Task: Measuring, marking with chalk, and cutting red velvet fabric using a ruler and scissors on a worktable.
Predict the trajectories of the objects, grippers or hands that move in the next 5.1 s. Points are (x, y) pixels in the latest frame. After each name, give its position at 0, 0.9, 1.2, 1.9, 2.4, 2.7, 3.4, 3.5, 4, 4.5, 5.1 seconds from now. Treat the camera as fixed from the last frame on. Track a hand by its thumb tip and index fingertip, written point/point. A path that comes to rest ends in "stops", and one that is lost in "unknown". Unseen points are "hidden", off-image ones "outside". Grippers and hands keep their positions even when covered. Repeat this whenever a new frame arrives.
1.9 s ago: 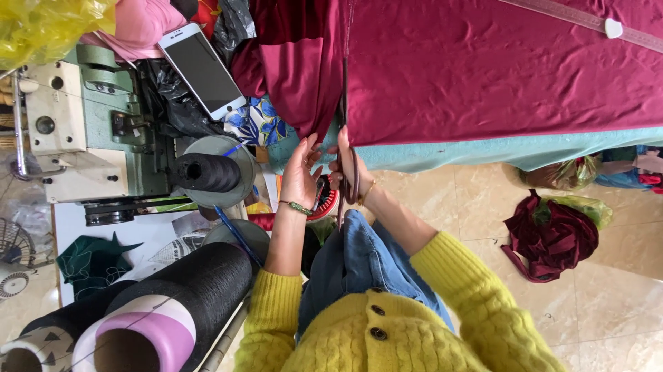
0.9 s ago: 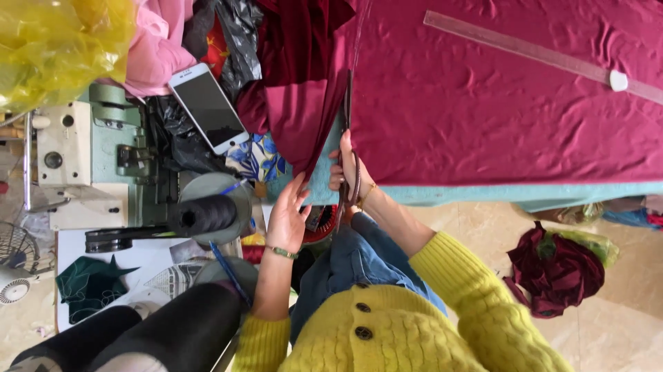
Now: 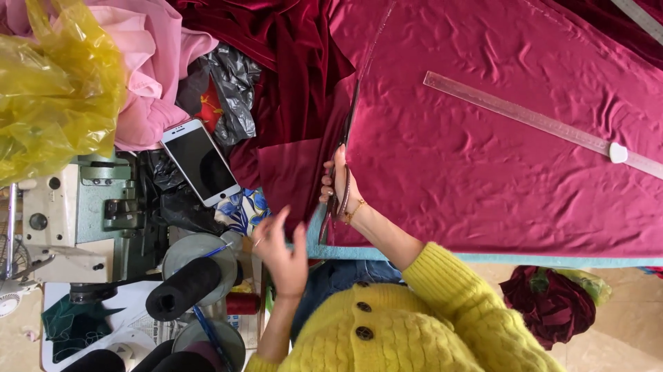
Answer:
large tailor's scissors: (343, 153) (348, 125) (350, 107) (361, 73) (367, 52) (372, 40) (381, 16) (384, 9) outside outside outside
large dark red velvet cloth: (290, 83) (284, 60) (285, 47) (286, 24) (285, 12) (286, 13) (290, 9) (290, 7) (286, 8) (288, 12) (287, 17)
left hand: (302, 226)/(286, 208) (310, 177)/(306, 174) (306, 179)/(302, 175) (302, 177)/(298, 173) (300, 175)/(298, 172) (299, 176)/(298, 172) (298, 177)/(297, 173) stops
right hand: (343, 145)/(327, 165) (346, 118)/(331, 141) (349, 99)/(332, 120) (358, 67)/(338, 89) (366, 45)/(347, 71) (374, 32)/(352, 59) (381, 6)/(363, 36) outside/(362, 30) outside/(369, 15) outside/(378, 1) outside

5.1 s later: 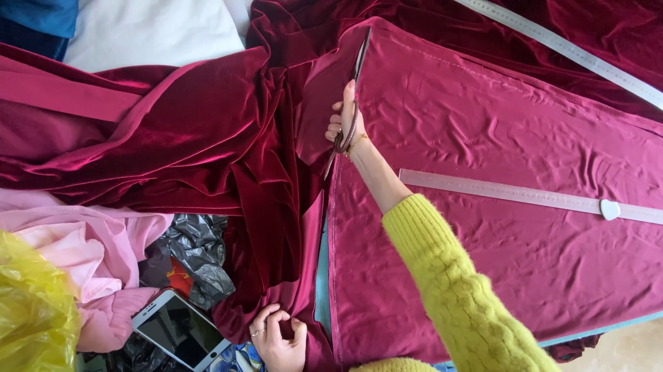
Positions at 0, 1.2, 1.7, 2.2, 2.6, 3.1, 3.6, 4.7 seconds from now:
large tailor's scissors: (353, 89) (412, 149) (465, 344) outside outside outside outside outside
clear plastic ruler: (559, 200) (559, 200) (559, 200) (559, 200) (559, 200) (559, 200) (559, 200) (544, 201)
large dark red velvet cloth: (243, 139) (244, 144) (249, 150) (276, 216) outside stops
left hand: (291, 321)/(287, 318) (289, 319)/(287, 318) (288, 322)/(289, 320) (358, 337)/(343, 337) (578, 341)/(585, 315) (613, 299)/(653, 266) (626, 293)/outside (656, 284)/(658, 261)
right hand: (353, 80)/(339, 108) (414, 160)/(390, 175) outside/(470, 358) outside outside outside outside (649, 210)/(643, 194)

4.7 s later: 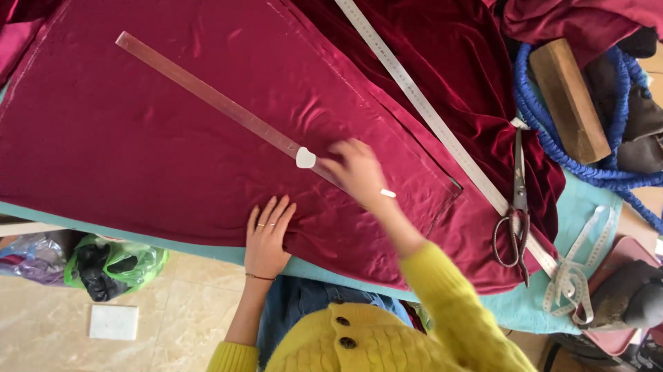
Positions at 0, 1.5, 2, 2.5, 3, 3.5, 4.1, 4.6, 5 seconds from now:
clear plastic ruler: (249, 121) (531, 161) stops
white heart-shaped chalk: (305, 158) (548, 211) stops
tapered red velvet panel: (212, 139) (233, 148) (220, 122) (153, 124) (183, 123) (156, 159) (206, 158) (266, 182) (355, 206)
left hand: (293, 230)/(295, 205) (81, 190)/(79, 183) unknown
right hand: (320, 161)/(330, 150) (370, 288)/(375, 258) (367, 272)/(363, 260) (435, 237)/(431, 224) (381, 233)/(412, 224) (348, 221)/(359, 198) (346, 228)/(362, 229) (356, 243)/(355, 231) (363, 243)/(355, 234)

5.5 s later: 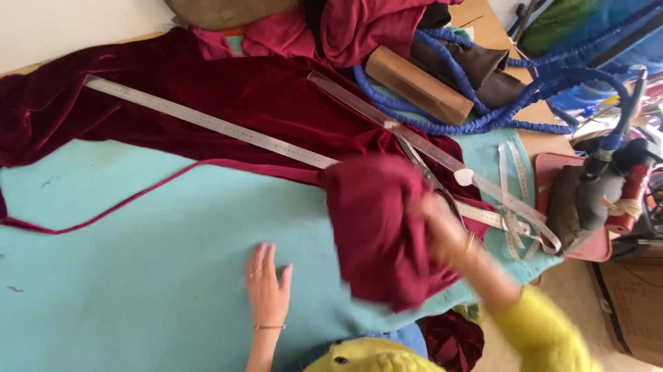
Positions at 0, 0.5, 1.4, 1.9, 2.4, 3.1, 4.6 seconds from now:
large tailor's scissors: (426, 174) (426, 174) (451, 196) (454, 163) (436, 141) (421, 132) (424, 142)
clear plastic ruler: (430, 150) (430, 150) (430, 150) (398, 139) (367, 160) (359, 157) (359, 157)
white heart-shaped chalk: (464, 177) (464, 177) (464, 177) (454, 174) (411, 187) (411, 187) (497, 207)
long metal ruler: (300, 154) (300, 154) (300, 154) (285, 153) (267, 169) (266, 170) (378, 148)
white measuring tape: (518, 215) (518, 215) (518, 215) (518, 215) (518, 215) (518, 215) (497, 251)
tapered red velvet panel: (381, 229) (317, 49) stops
large dark red velvet cloth: (228, 98) (228, 98) (267, 110) (249, 147) (210, 159) (215, 162) (204, 169)
left hand: (289, 265)/(273, 247) (285, 271)/(270, 248) (295, 177)/(288, 161) (209, 243)/(215, 232) (171, 279)/(156, 267) stops
right hand: (410, 238)/(411, 222) (390, 130)/(395, 106) (469, 242)/(485, 228) (487, 197)/(500, 180) (458, 162)/(468, 147) (439, 150)/(451, 133) (507, 205)/(510, 217)

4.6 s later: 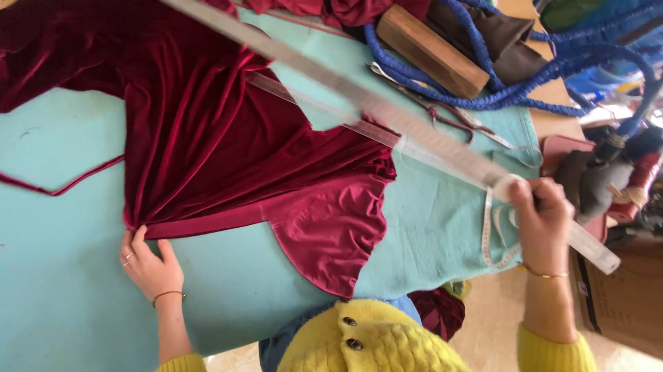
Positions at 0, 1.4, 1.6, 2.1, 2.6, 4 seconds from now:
clear plastic ruler: (357, 124) (370, 132) (377, 119) (265, 63) stops
white heart-shaped chalk: (504, 187) (516, 166) (516, 166) (516, 166) hidden hidden
long metal ruler: (388, 114) (449, 171) stops
white measuring tape: (497, 232) (500, 211) (500, 211) (500, 211) hidden hidden
large dark red velvet cloth: (197, 129) (224, 132) (201, 162) (151, 177) (125, 95) (13, 98)
left hand: (156, 242)/(142, 228) (151, 252)/(146, 243) (104, 282)/(105, 290) (258, 226)/(260, 230) (131, 305)/(110, 300) outside
right hand: (516, 185)/(517, 197) (391, 164)/(391, 143) (404, 138)/(404, 126) (320, 221)/(307, 171) (386, 111)/(376, 65) (335, 154)/(338, 134)

